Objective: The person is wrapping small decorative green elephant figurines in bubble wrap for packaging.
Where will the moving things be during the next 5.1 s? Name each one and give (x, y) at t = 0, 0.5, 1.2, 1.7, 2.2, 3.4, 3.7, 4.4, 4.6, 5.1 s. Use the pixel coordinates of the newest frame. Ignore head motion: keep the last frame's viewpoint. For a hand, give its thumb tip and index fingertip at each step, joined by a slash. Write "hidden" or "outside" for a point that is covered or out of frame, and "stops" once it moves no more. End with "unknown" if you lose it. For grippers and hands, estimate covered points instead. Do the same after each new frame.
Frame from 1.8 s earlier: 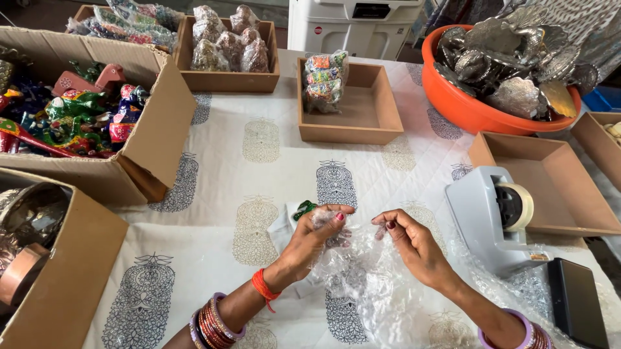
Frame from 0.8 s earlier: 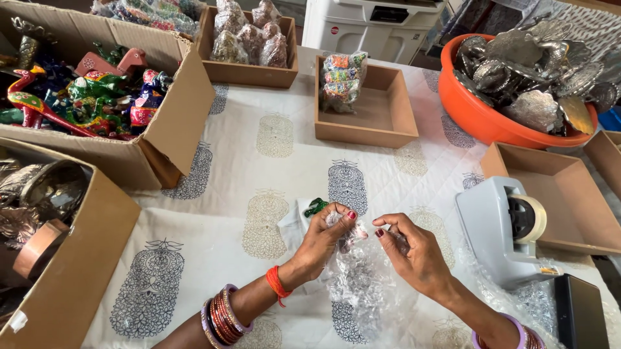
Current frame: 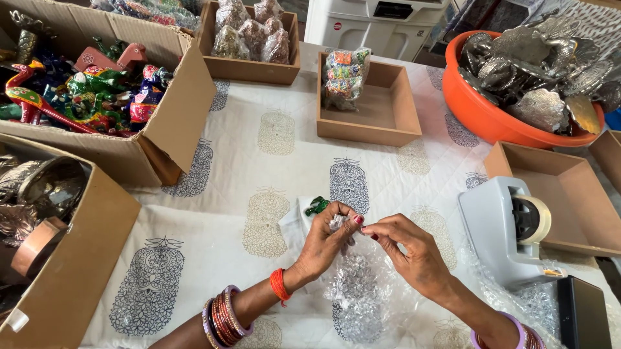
clear bubble wrap sheet: (359, 279) (362, 281) (357, 279) (360, 283) (355, 280) (347, 287) (346, 289) (355, 266) (360, 253) (364, 287)
left hand: (358, 219)/(356, 222) (362, 224)/(360, 223) (362, 223)/(356, 219) (360, 219)/(352, 215) (351, 212)/(347, 208) (354, 226)/(353, 224) (355, 227)/(355, 224) (334, 203)/(333, 204) (327, 199)/(326, 199) (341, 234)/(367, 226)
right hand: (374, 241)/(366, 228) (374, 243)/(366, 233) (377, 250)/(375, 243) (380, 254)/(380, 249) (391, 252)/(390, 247) (464, 345)/(465, 334) (468, 334)/(471, 295) (392, 278)/(384, 259) (409, 251)/(404, 244) (395, 245)/(395, 219)

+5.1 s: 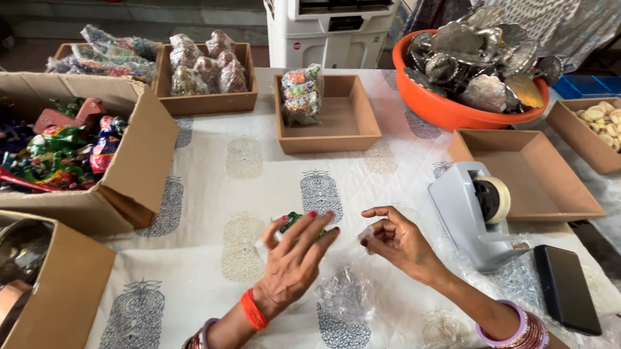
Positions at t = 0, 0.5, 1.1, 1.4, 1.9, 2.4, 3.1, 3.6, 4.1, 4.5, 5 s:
clear bubble wrap sheet: (344, 286) (321, 299) (322, 296) (327, 296) (329, 299) (327, 294) (330, 294) (316, 296) (328, 290) (350, 283) (310, 293)
left hand: (311, 239)/(331, 227) (342, 249)/(340, 237) (327, 231)/(333, 238) (330, 232)/(337, 237) (346, 247)/(339, 238) (343, 246)/(344, 245) (342, 244)/(342, 244) (339, 245)/(343, 246) (337, 248)/(344, 239) (368, 296)/(345, 212) (320, 243)/(334, 221)
right hand: (366, 241)/(364, 217) (350, 243)/(351, 214) (354, 258)/(349, 224) (351, 254)/(347, 221) (358, 234)/(356, 216) (359, 237)/(364, 215) (355, 234)/(370, 231) (367, 234)/(367, 226) (352, 239)/(343, 230) (346, 236)/(345, 215) (350, 251)/(345, 229)

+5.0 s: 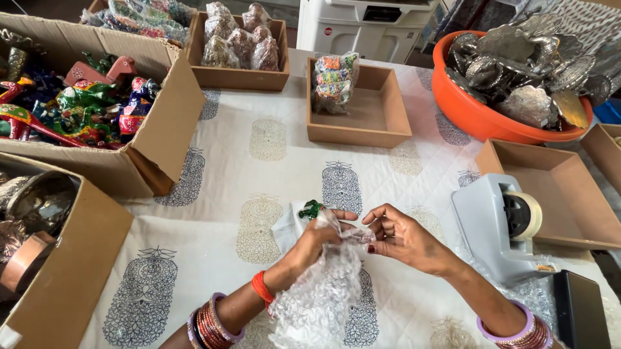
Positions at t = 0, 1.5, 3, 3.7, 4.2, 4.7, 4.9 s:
clear bubble wrap sheet: (322, 286) (343, 273) (338, 266) (339, 267) (334, 271) (332, 277) (332, 277)
left hand: (337, 237)/(352, 217) (356, 238)/(360, 233) (348, 229)/(355, 232) (348, 235)/(356, 234) (351, 239)/(358, 242) (354, 245)/(358, 246) (355, 244)/(360, 242)
right hand: (368, 249)/(364, 226) (379, 229)/(375, 229) (375, 233)/(365, 225) (371, 245)/(359, 236) (376, 259)/(364, 246) (376, 263)/(357, 253) (382, 263)/(360, 253)

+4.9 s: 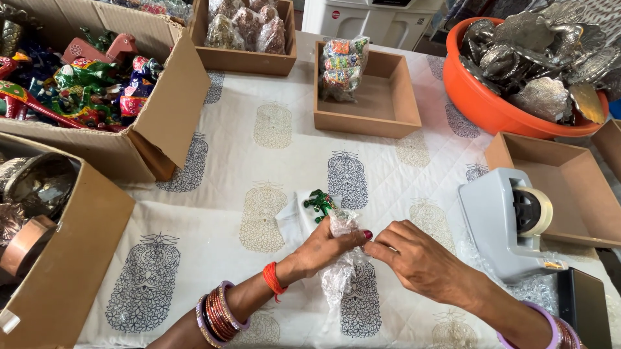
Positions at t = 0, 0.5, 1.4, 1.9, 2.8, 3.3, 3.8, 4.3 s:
clear bubble wrap sheet: (339, 269) (343, 267) (342, 260) (341, 260) (342, 254) (352, 262) stops
left hand: (363, 236)/(368, 234) (368, 235)/(371, 235) (357, 220)/(363, 225) (359, 230)/(361, 229) (362, 232)/(365, 229) (365, 226)/(364, 231) (362, 227)/(361, 231) (353, 216)/(353, 222)
right hand: (390, 257)/(368, 247) (403, 255)/(371, 251) (377, 251)/(369, 236) (385, 240)/(372, 237) (386, 235)/(391, 224) (394, 222)/(420, 217) (394, 219)/(420, 215) (392, 229)/(410, 237)

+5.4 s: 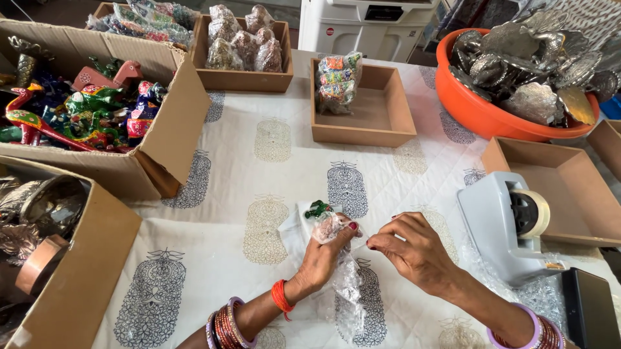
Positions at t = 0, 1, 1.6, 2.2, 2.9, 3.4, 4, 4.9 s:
clear bubble wrap sheet: (344, 269) (335, 273) (337, 278) (342, 282) (347, 272) (348, 274) stops
left hand: (350, 227)/(354, 234) (343, 246)/(349, 241) (348, 247)/(351, 244) (350, 255)/(357, 249) (359, 238)/(360, 248) (362, 243)/(367, 255) (362, 266)/(372, 264) (363, 265)/(369, 261)
right hand: (378, 249)/(373, 242) (475, 334)/(473, 335) (473, 339)/(481, 305) (414, 273)/(412, 254) (385, 256)/(384, 243) (393, 254)/(373, 250) (397, 260)/(382, 261) (382, 275)/(379, 263)

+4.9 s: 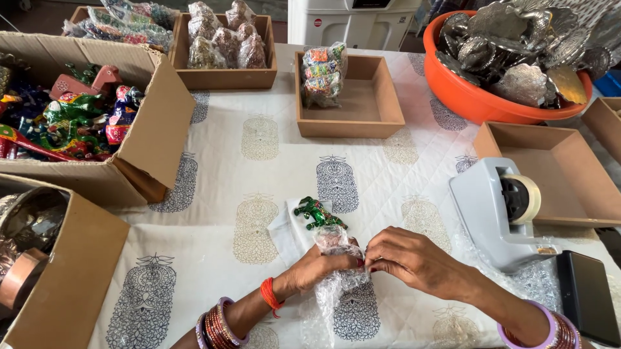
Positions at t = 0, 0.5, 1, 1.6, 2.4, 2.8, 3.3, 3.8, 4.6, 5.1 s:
clear bubble wrap sheet: (337, 277) (338, 278) (339, 280) (336, 279) (338, 285) (337, 275) (333, 273) (339, 277) (346, 268) (349, 279)
left hand: (355, 264)/(362, 259) (355, 266)/(365, 262) (364, 274)/(372, 264) (362, 271)/(367, 258) (362, 277)/(374, 270) (358, 265)/(364, 253) (356, 243)/(358, 252) (359, 245)/(356, 260) (347, 230)/(352, 242) (349, 235)/(335, 202)
right hand: (372, 275)/(369, 263) (386, 269)/(373, 270) (384, 271)/(381, 270) (378, 274)/(370, 264) (389, 285)/(389, 282) (391, 252)/(382, 231) (393, 249)/(386, 250) (377, 249)/(372, 250) (388, 245)/(375, 251) (385, 241)/(383, 251)

